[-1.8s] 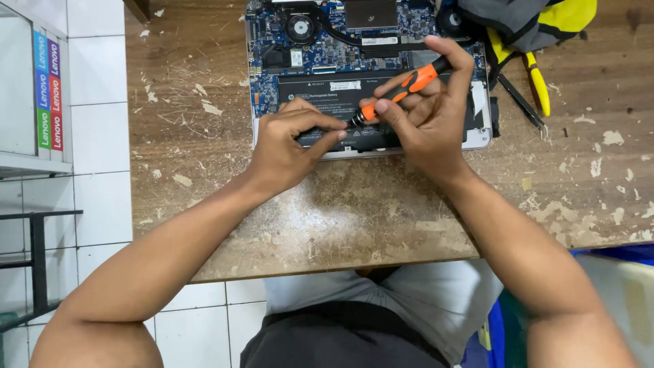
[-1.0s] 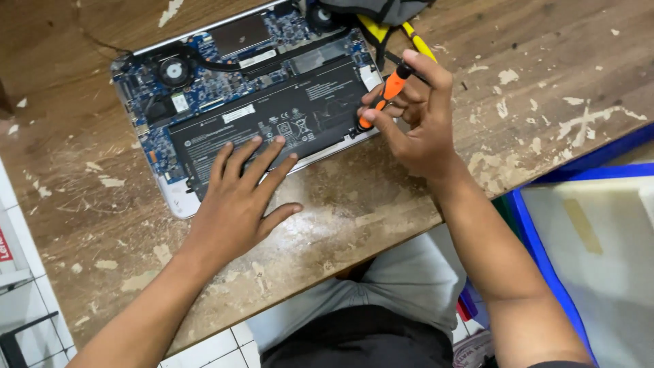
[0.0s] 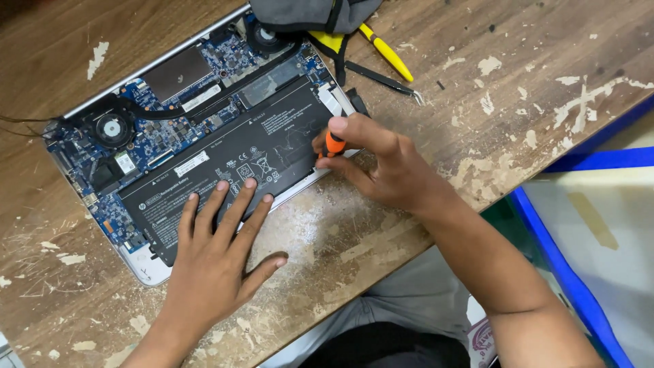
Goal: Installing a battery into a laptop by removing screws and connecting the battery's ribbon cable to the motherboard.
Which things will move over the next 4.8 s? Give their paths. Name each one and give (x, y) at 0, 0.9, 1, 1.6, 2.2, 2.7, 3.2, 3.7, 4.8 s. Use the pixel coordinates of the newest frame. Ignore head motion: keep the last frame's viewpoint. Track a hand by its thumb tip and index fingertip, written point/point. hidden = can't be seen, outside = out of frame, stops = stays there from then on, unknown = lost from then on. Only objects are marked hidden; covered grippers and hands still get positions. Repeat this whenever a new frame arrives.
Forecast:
orange and black screwdriver: (333, 141) (339, 144) (335, 141) (327, 140) (339, 139) (321, 147) (321, 155) (350, 139) (310, 133)
open silver laptop with battery: (201, 139) (201, 139) (201, 139) (201, 139) (201, 139) (201, 139) (201, 139) (202, 143) (183, 175)
thin dark antenna wires: (18, 125) (18, 125) (18, 125) (18, 125) (18, 125) (18, 125) (18, 125) outside outside
left hand: (287, 260)/(268, 198) (285, 259)/(268, 197) (285, 260)/(268, 200) (286, 260)/(268, 199) (284, 263)/(269, 198) (283, 265)/(267, 202) (281, 264)/(266, 203) (221, 226)/(162, 177) (235, 222)/(149, 216)
right hand: (322, 168)/(335, 128) (321, 171)/(344, 125) (316, 168)/(339, 120) (326, 165)/(328, 123) (315, 167)/(349, 120) (309, 175)/(318, 137) (305, 177)/(319, 148) (334, 150)/(357, 117) (307, 148)/(292, 89)

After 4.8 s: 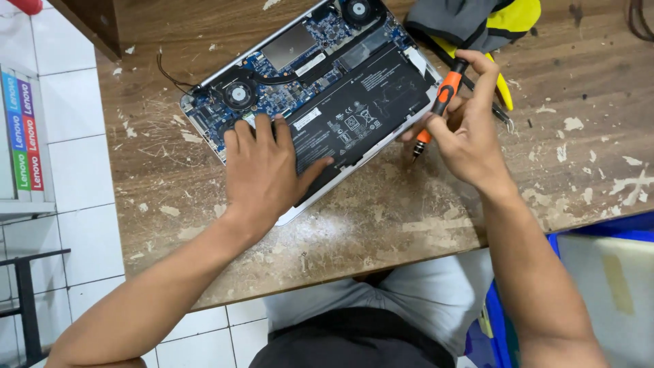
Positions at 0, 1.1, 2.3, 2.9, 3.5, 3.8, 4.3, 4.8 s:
orange and black screwdriver: (439, 105) (370, 65) (386, 99) stops
open silver laptop with battery: (312, 104) (293, 95) stops
thin dark antenna wires: (172, 78) (209, 215) (246, 160) (266, 160) (261, 166) (263, 166) (255, 167) (246, 169)
left hand: (333, 159)/(271, 125) (354, 206)/(317, 143) (230, 110)/(230, 129) (225, 199)/(229, 185) (246, 203)/(240, 187) (244, 205)/(235, 169) (242, 202)/(231, 172) (243, 199)/(234, 179)
right hand: (430, 116)/(451, 64) (361, 73)/(377, 0) (304, 185)/(291, 153) (258, 188)/(253, 186) (242, 180)/(233, 180) (250, 180)/(243, 178) (246, 182)/(236, 185) (235, 179)/(219, 174)

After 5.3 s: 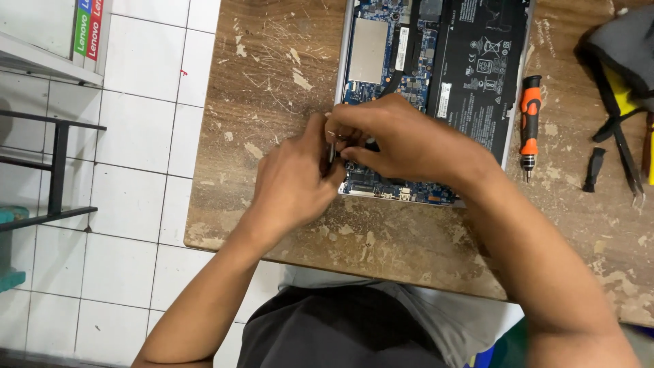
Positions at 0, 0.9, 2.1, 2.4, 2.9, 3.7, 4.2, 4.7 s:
open silver laptop with battery: (431, 74) (429, 72) (429, 74) (427, 72) (429, 74) (435, 77) (441, 83) (471, 74)
thin dark antenna wires: (335, 137) (336, 127) hidden hidden hidden (361, 158) (376, 158) (389, 158)
left hand: (339, 170)/(331, 140) (337, 168)/(328, 132) (338, 153)/(334, 112) (339, 155)/(334, 74) (343, 161)/(345, 84) (354, 169)/(355, 95) (376, 175)/(392, 89) (376, 166)/(411, 124)
right hand: (352, 156)/(327, 139) (341, 149)/(320, 117) (359, 167)/(326, 145) (359, 166)/(328, 140) (366, 170)/(348, 154) (391, 160)/(370, 171) (404, 166)/(382, 177) (406, 158)/(401, 154)

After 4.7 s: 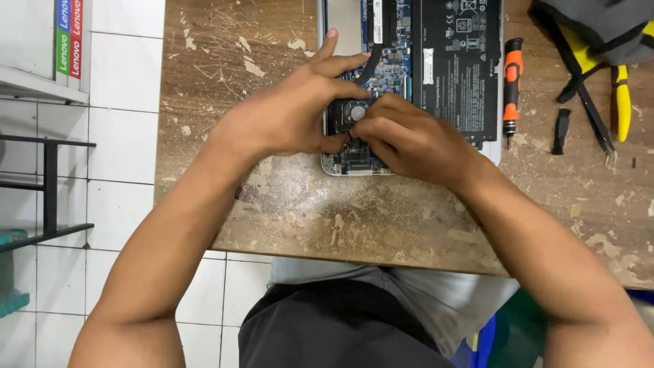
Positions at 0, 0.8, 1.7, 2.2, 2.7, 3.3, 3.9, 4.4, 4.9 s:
thin dark antenna wires: (348, 138) hidden (369, 121) (366, 127) (371, 125) hidden hidden hidden hidden
left hand: (338, 148)/(366, 101) (355, 142)/(377, 97) (369, 127)/(378, 98) (367, 128)/(388, 83) (369, 128)/(386, 92) (363, 129)/(384, 96) (364, 129)/(405, 40) (373, 139)/(408, 61) (377, 137)/(404, 81)
right hand: (365, 136)/(357, 132) (365, 121)/(359, 115) (391, 135)/(374, 119) (405, 123)/(371, 124) (393, 129)/(380, 136) (407, 123)/(367, 123) (401, 127)/(376, 112) (390, 132)/(377, 99) (414, 117)/(373, 125)

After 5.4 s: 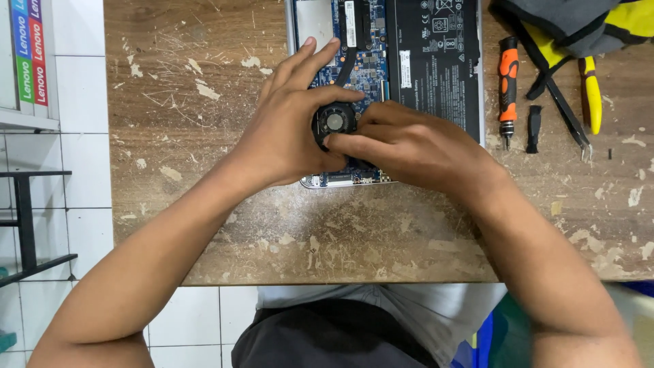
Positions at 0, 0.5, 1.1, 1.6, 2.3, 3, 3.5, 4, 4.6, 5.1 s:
left hand: (343, 164)/(362, 99) (342, 154)/(360, 102) (351, 142)/(361, 101) (351, 142)/(363, 101) (321, 137)/(363, 93) (331, 150)/(360, 94) (329, 147)/(356, 99) (348, 157)/(353, 104) (340, 153)/(351, 109) (333, 149)/(354, 105)
right hand: (377, 135)/(336, 140) (383, 139)/(359, 136) (384, 134)/(360, 140) (371, 131)/(359, 112) (367, 130)/(360, 130) (375, 134)/(342, 144) (361, 137)/(352, 140) (361, 140)/(351, 137) (361, 131)/(361, 120) (497, 104)/(509, 99)

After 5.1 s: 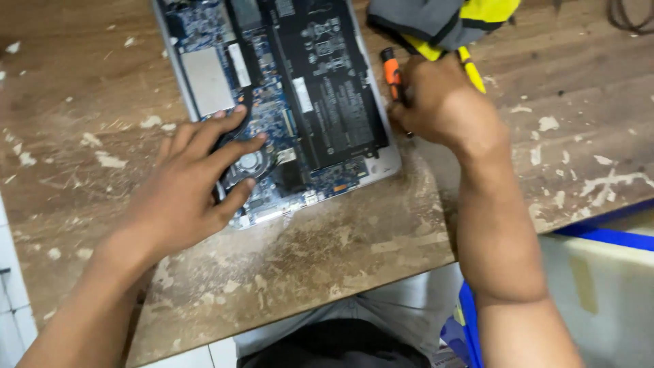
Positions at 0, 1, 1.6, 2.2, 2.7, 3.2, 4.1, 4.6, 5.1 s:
orange and black screwdriver: (396, 90) (306, 155) (305, 169) (308, 178) (310, 172) (306, 165) (292, 175) (289, 176) (286, 181)
left hand: (252, 188)/(263, 140) (251, 188)/(263, 142) (251, 185)/(264, 148) (253, 185)/(265, 153) (255, 185)/(265, 153) (253, 184)/(267, 154) (239, 191)/(266, 149) (233, 193)/(265, 149) (225, 195)/(264, 150)
right hand: (399, 105)/(409, 98) (280, 178)/(286, 158) (276, 186)/(289, 175) (278, 183)/(298, 177) (278, 182)/(296, 176) (278, 181)/(292, 170) (266, 187)/(280, 174) (266, 191)/(275, 176) (261, 193)/(272, 180)

